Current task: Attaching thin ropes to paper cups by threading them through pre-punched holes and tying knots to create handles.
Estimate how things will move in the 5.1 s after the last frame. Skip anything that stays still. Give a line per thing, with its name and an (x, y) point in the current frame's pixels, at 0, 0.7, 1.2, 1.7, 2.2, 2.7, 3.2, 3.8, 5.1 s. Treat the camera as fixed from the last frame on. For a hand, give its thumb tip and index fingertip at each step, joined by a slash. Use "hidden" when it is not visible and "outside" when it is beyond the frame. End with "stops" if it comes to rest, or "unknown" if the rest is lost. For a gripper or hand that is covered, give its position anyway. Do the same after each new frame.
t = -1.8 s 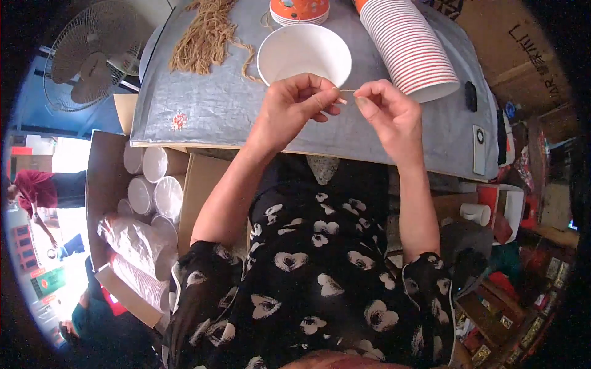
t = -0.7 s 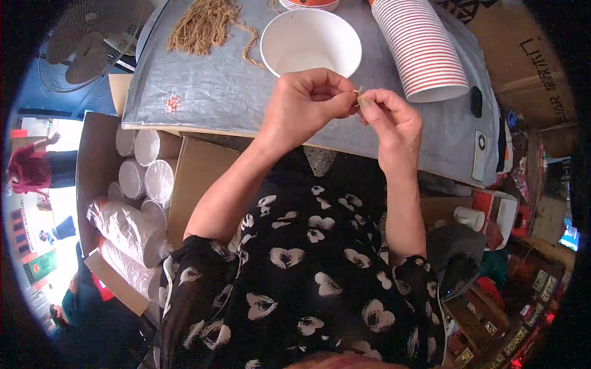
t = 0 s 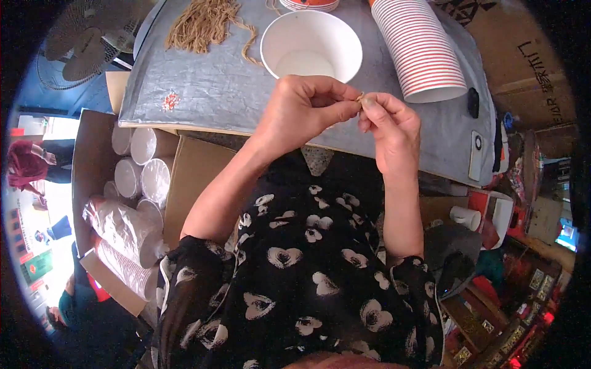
thin tan rope: (360, 98) (356, 102) (353, 99) (352, 102) (353, 108) stops
left hand: (354, 106)/(354, 99) (349, 102)/(348, 103) (346, 102)/(347, 102) (347, 105)/(349, 106) (346, 103)/(348, 101) (346, 107)/(345, 104) stops
right hand: (368, 101)/(362, 100) (364, 96)/(355, 97) (357, 104)/(356, 104) (359, 105)/(358, 110) (363, 110)/(356, 115) (357, 109)/(353, 108) (358, 107)/(354, 111) (356, 109)/(351, 111) (362, 105)/(356, 107)

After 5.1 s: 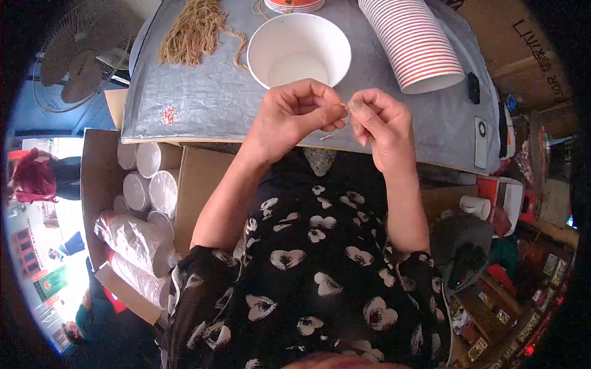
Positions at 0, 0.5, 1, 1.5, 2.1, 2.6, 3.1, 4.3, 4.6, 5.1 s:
orange paper cup with white interior: (299, 49) (299, 49) (299, 49) (299, 49) (299, 49) (299, 48) (305, 52) (305, 52) (305, 52) (312, 50)
thin tan rope: (345, 108) (350, 103) (351, 103) (360, 76) (400, 90) (395, 90) (378, 104) (337, 116) (334, 116) (393, 29)
left hand: (337, 110)/(339, 105) (343, 108)/(344, 111) (339, 105)/(349, 104) (349, 81)/(349, 81) (322, 96)/(319, 89) (319, 92)/(318, 75) (356, 144)/(358, 143) (320, 140)/(318, 135) (319, 138)/(316, 138) (295, 91)/(291, 74)
right hand: (354, 103)/(349, 106) (358, 100)/(354, 102) (367, 95)/(363, 93) (373, 83)/(372, 85) (468, 107)/(458, 98) (456, 103)/(445, 98) (413, 114)/(405, 115) (330, 140)/(329, 139) (339, 135)/(336, 136) (405, 15)/(402, 15)

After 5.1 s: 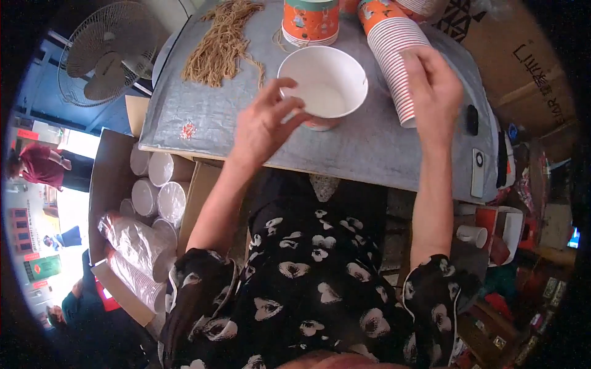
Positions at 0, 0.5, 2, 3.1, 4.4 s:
orange paper cup with white interior: (322, 85) (322, 96) (311, 124) stops
thin tan rope: (392, 69) (360, 82) (338, 125) (342, 124) (344, 120)
left hand: (305, 121)/(303, 105) (294, 127)/(295, 110) (281, 176)/(289, 164) (287, 182)/(295, 163) (291, 180)/(296, 172)
right hand: (403, 56)/(401, 56) (328, 111)/(331, 115) (308, 157)/(315, 157) (308, 163)/(312, 161) (312, 164)/(315, 161)

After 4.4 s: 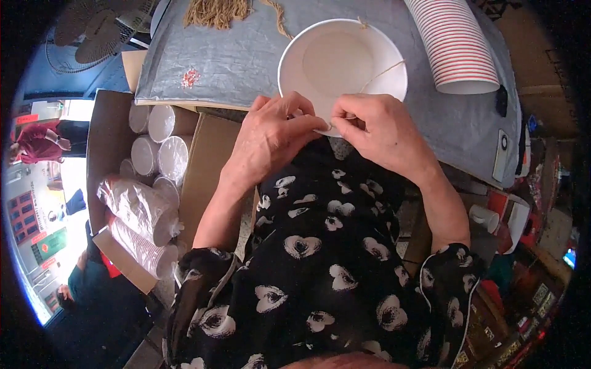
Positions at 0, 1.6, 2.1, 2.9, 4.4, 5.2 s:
orange paper cup with white interior: (342, 72) (335, 29) (324, 25) (332, 23) (349, 30) (349, 30)
thin tan rope: (383, 72) (344, 56) (342, 51) (348, 52) (354, 85) (345, 69)
left hand: (313, 135)/(319, 127) (342, 78)/(349, 69) (343, 74)/(346, 64) (346, 75)/(349, 67) (347, 103)/(348, 101) (352, 99)/(354, 102)
right hand: (341, 119)/(344, 115) (356, 76)/(374, 52) (354, 71)/(362, 59) (360, 74)/(370, 73) (369, 140)/(368, 138) (358, 123)/(352, 124)

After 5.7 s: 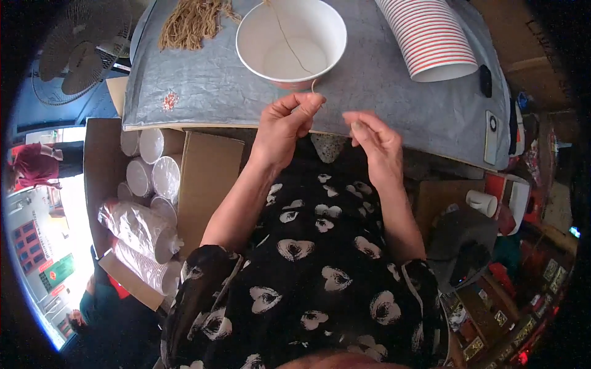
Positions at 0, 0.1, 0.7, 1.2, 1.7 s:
thin tan rope: (307, 70) (307, 70) (303, 65) (326, 98) (340, 68)
left hand: (315, 99)/(320, 102) (316, 100)/(321, 104) (304, 85)/(298, 77) (328, 79)/(318, 81) (332, 71)/(333, 66)
right hand: (352, 126)/(343, 120) (346, 117)/(333, 113) (347, 122)/(343, 121) (351, 124)/(350, 122) (347, 114)/(346, 110)

